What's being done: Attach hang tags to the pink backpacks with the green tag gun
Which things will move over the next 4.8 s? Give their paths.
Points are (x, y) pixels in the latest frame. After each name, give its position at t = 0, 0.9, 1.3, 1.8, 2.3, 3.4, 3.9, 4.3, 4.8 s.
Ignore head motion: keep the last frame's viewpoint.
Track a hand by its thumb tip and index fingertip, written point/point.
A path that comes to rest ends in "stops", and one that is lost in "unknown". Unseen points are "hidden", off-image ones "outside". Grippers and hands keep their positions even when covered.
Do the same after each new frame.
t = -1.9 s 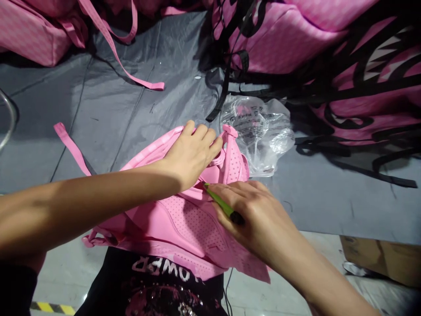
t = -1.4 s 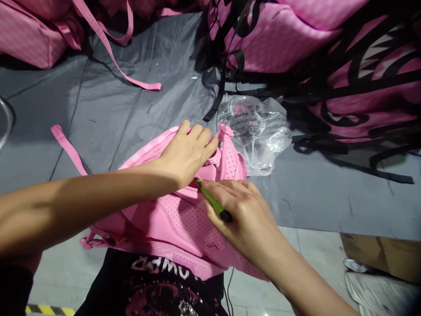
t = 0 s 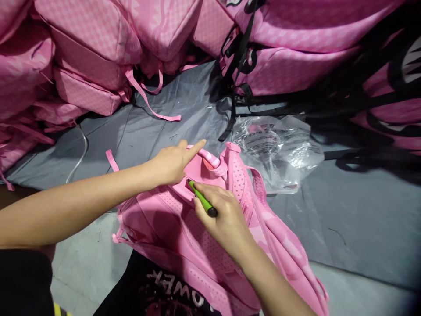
green tag gun: (203, 200) (198, 195) (198, 196) (203, 203) (309, 221) (319, 203) (310, 211) (311, 226) (314, 256)
pink shark-print backpack: (207, 233) (193, 227) (193, 226) (192, 226) (186, 223) (201, 221) (200, 223) (208, 226) (189, 230)
clear plastic bag of tags: (276, 152) (276, 152) (276, 152) (276, 152) (276, 152) (275, 147) (286, 150) (283, 153) (278, 156)
left hand: (183, 171)/(203, 142) (180, 168)/(203, 143) (180, 167)/(203, 143) (180, 167)/(202, 143) (179, 167)/(196, 144) (178, 167)/(191, 145) (179, 167)/(190, 145) (179, 170)/(197, 144) (184, 170)/(194, 143)
right hand: (199, 198)/(191, 186) (193, 195)/(187, 183) (197, 198)/(187, 184) (197, 198)/(189, 183) (277, 200)/(266, 187) (299, 167)/(305, 177) (298, 177)/(296, 176) unknown

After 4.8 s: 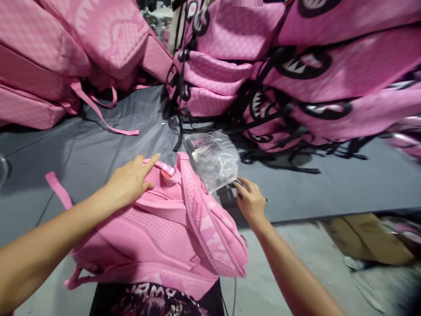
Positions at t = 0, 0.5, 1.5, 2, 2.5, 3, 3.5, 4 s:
green tag gun: (235, 220) (237, 255) (194, 193) (204, 194) (213, 194) (218, 196) stops
pink shark-print backpack: (161, 233) (161, 249) (158, 239) (145, 239) (157, 234) (159, 219) (159, 209) (160, 210)
black hang tag: (238, 183) (197, 211) (156, 196) (133, 186) hidden hidden hidden hidden
left hand: (150, 181)/(156, 156) (183, 206)/(186, 209) (131, 198)/(125, 179) (127, 198)/(122, 180) (122, 198)/(117, 183) (126, 200)/(123, 185) stops
right hand: (241, 189)/(234, 185) (226, 229)/(218, 220) (162, 197)/(160, 202) (127, 196)/(132, 194) (184, 206)/(180, 207) (182, 203)/(181, 203) stops

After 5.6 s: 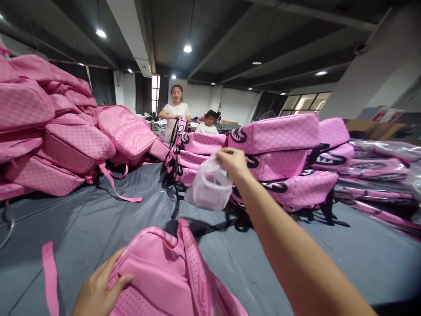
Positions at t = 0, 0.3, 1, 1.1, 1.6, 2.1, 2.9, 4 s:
green tag gun: hidden hidden (236, 165) (233, 170) (225, 236) (223, 269) (215, 261) (197, 286)
pink shark-print backpack: (161, 281) (162, 283) (158, 280) (157, 283) outside (153, 298) outside outside
clear plastic bag of tags: (210, 184) (223, 156) (214, 176) (212, 180) (202, 222) stops
left hand: (125, 270)/(125, 250) (126, 270)/(125, 250) (128, 271)/(125, 251) (128, 270)/(125, 250) (128, 269)/(124, 249) (128, 268)/(126, 249) (129, 268)/(125, 247) (165, 280)/(170, 284)
right hand: (217, 155)/(214, 155) (234, 120)/(231, 119) (222, 146)/(221, 143) (222, 148)/(221, 145) (219, 234)/(219, 229) (193, 276)/(185, 280) (184, 276)/(179, 273) (190, 285)/(179, 276)

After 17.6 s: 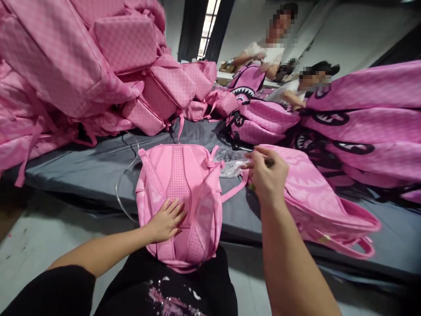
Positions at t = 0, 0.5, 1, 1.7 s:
green tag gun: (266, 162) (214, 221) (225, 207) (219, 210)
pink backpack with mesh back panel: (179, 202) (182, 202) (192, 197) (195, 190)
left hand: (185, 230)/(189, 212) (192, 217)/(194, 215) (210, 181)/(208, 178) (218, 194)/(211, 188)
right hand: (246, 152)/(245, 149) (229, 201)/(217, 211) (227, 202)/(220, 196) (212, 208)/(219, 200)

